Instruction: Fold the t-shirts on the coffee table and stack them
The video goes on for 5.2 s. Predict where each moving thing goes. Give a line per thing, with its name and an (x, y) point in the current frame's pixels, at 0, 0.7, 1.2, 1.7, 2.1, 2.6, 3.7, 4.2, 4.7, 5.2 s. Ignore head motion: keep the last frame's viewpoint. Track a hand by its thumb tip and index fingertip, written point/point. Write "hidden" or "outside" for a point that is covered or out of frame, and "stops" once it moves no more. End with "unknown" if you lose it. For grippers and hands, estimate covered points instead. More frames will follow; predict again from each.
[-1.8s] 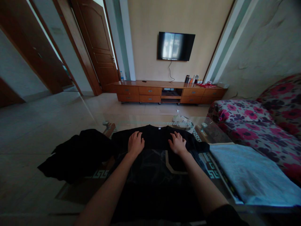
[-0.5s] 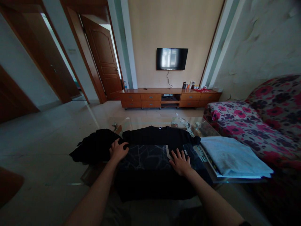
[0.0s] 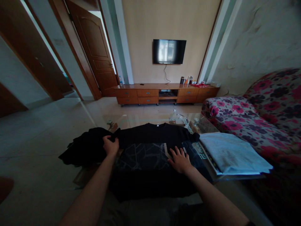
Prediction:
left hand: (116, 138)/(111, 137) (113, 133)/(110, 137) (123, 131)/(122, 128) (134, 154)/(136, 141) (121, 152)/(123, 149) (124, 158)/(132, 146) (137, 149)/(137, 142) (136, 151)/(137, 143) (136, 153)/(137, 144) (136, 154)/(137, 145)

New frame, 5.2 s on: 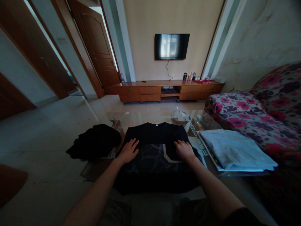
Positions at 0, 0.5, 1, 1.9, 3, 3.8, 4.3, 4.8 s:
left hand: (138, 150)/(139, 142) (138, 150)/(138, 141) (137, 150)/(138, 141) (140, 143)/(139, 135) (137, 136)/(132, 129) (137, 143)/(135, 136) (137, 150)/(134, 140) (139, 142)/(137, 134)
right hand: (177, 147)/(174, 142) (189, 148)/(186, 140) (198, 152)/(195, 149) (169, 144)/(170, 135) (177, 133)/(181, 128) (175, 141)/(176, 134) unknown

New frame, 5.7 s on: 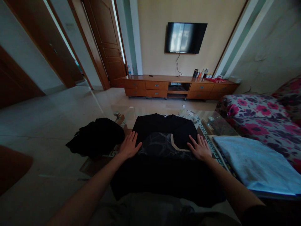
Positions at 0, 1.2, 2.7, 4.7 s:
black t-shirt with patterned band and chest pocket: (165, 156) (167, 161) (165, 152) (165, 165)
left hand: (141, 141)/(137, 132) (105, 216)/(98, 220) (120, 159)/(123, 153) (90, 170)/(94, 171)
right hand: (189, 142)/(191, 134) (223, 220)/outside (225, 174)/(223, 166) unknown

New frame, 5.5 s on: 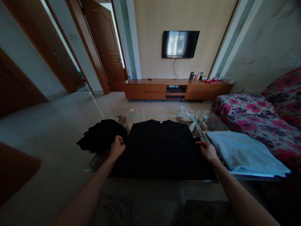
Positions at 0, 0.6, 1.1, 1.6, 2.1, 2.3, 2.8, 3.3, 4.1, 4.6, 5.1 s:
black t-shirt with patterned band and chest pocket: (163, 151) (162, 148) (164, 142) stops
left hand: (125, 145)/(123, 140) (142, 154)/(141, 145) (148, 149)/(149, 141) (161, 154)/(161, 142) (158, 154)/(155, 142) (147, 151)/(143, 140) (129, 141)/(128, 141) (129, 139)/(130, 140) (128, 142)/(133, 136) (127, 144)/(130, 134) (128, 147)/(134, 140)
right hand: (200, 146)/(197, 144) (182, 155)/(182, 146) (181, 148)/(184, 140) (159, 148)/(162, 139) (165, 153)/(166, 144) (180, 152)/(181, 143) (196, 145)/(198, 140) (199, 145)/(200, 140) (198, 146)/(197, 139) (195, 146)/(196, 137) (198, 146)/(200, 141)

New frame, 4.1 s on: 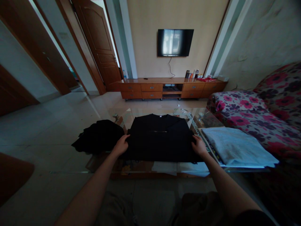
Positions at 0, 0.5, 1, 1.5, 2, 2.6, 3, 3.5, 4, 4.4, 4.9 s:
black t-shirt with patterned band and chest pocket: (160, 139) (160, 138) (160, 140) (161, 140) (161, 139) (161, 139) (161, 139) (161, 139) (161, 140) (162, 143) (162, 147)
left hand: (125, 142)/(130, 136) (124, 143)/(127, 133) (125, 147)/(131, 139) (139, 145)/(138, 138) (155, 143)/(154, 136) (160, 144)/(160, 135) (142, 140)/(138, 133) (146, 140)/(143, 131) (147, 148)/(147, 139) (137, 153)/(138, 143) (138, 145)/(135, 137)
right hand: (194, 142)/(193, 136) (191, 142)/(192, 134) (194, 143)/(196, 137) (185, 143)/(188, 137) (173, 140)/(175, 133) (156, 141)/(158, 134) (180, 139)/(183, 132) (182, 136)/(188, 129) (177, 146)/(178, 138) (192, 150)/(197, 141) (193, 146)/(199, 137)

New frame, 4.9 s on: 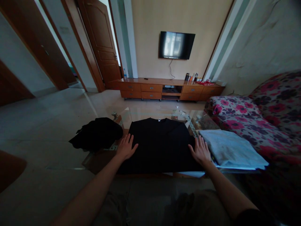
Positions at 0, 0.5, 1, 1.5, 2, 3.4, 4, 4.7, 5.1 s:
black t-shirt with patterned band and chest pocket: (160, 147) (159, 146) (159, 146) (159, 148) (159, 148) (161, 156) stops
left hand: (137, 144)/(134, 136) (136, 139)/(132, 132) (134, 126)/(131, 123) (135, 122)/(133, 118) (138, 121)/(139, 120) (138, 157)/(141, 156) (138, 164)/(138, 162) (145, 154)/(144, 141) (156, 143)/(156, 135)
right hand: (191, 147)/(196, 139) (188, 144)/(193, 139) (185, 129)/(187, 125) (183, 125)/(184, 120) (182, 125)/(182, 121) (184, 161)/(181, 158) (182, 166)/(180, 164) (181, 151)/(185, 142) (166, 142)/(168, 134)

